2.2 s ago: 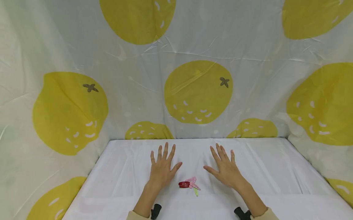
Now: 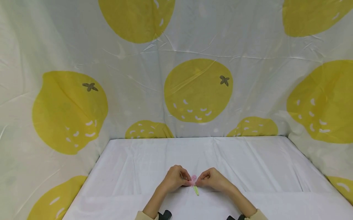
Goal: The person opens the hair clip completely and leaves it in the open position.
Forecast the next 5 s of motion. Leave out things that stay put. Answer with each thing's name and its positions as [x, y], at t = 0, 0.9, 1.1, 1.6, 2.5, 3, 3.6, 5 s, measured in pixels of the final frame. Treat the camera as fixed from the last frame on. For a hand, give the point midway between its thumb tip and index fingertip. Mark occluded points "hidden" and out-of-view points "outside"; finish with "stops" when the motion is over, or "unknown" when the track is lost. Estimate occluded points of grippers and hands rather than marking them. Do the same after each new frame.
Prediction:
pink snap hair clip: [193, 183] [193, 178] [193, 178] [193, 174] [193, 168] [192, 165] [196, 155] [193, 155]
left hand: [187, 183] [186, 176] [185, 177] [186, 175] [186, 169] [185, 166] [189, 154] [186, 155]
right hand: [194, 184] [195, 179] [195, 179] [194, 174] [194, 169] [193, 166] [197, 156] [194, 154]

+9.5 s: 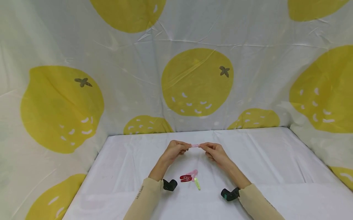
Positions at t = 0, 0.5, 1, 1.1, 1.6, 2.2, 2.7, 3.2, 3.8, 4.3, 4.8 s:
left hand: [187, 147] [188, 148] [188, 148] [188, 147] [188, 146] [187, 146] [186, 149] [182, 151] [186, 169] [186, 173] [186, 174]
right hand: [196, 147] [195, 148] [195, 148] [195, 147] [194, 146] [194, 147] [194, 149] [195, 151] [195, 167] [193, 172] [194, 172]

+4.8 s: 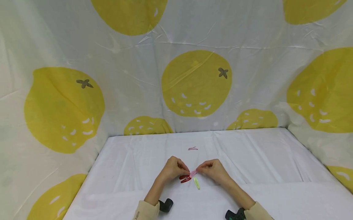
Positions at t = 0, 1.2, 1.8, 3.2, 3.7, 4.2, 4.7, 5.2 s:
pink snap hair clip: [194, 173] [193, 163] [196, 161] [195, 161] [195, 161] [194, 161] [194, 157] [193, 152]
left hand: [186, 174] [186, 164] [188, 164] [190, 164] [188, 164] [187, 163] [187, 158] [186, 153]
right hand: [194, 171] [194, 163] [196, 161] [195, 162] [194, 163] [195, 163] [195, 159] [195, 153]

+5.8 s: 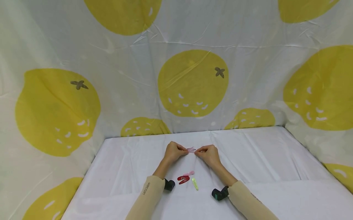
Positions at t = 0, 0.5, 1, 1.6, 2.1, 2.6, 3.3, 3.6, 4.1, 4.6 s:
left hand: [184, 152] [184, 152] [182, 152] [181, 161] [178, 174] stops
right hand: [192, 153] [192, 153] [192, 153] [193, 162] [191, 172] [189, 176] [188, 175] stops

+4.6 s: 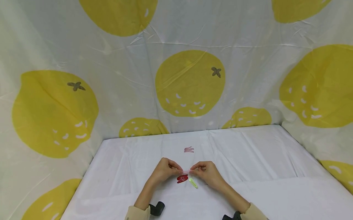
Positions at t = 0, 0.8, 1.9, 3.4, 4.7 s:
pink snap hair clip: [186, 172] [188, 170] [188, 164] stops
left hand: [178, 173] [184, 173] [182, 164] stops

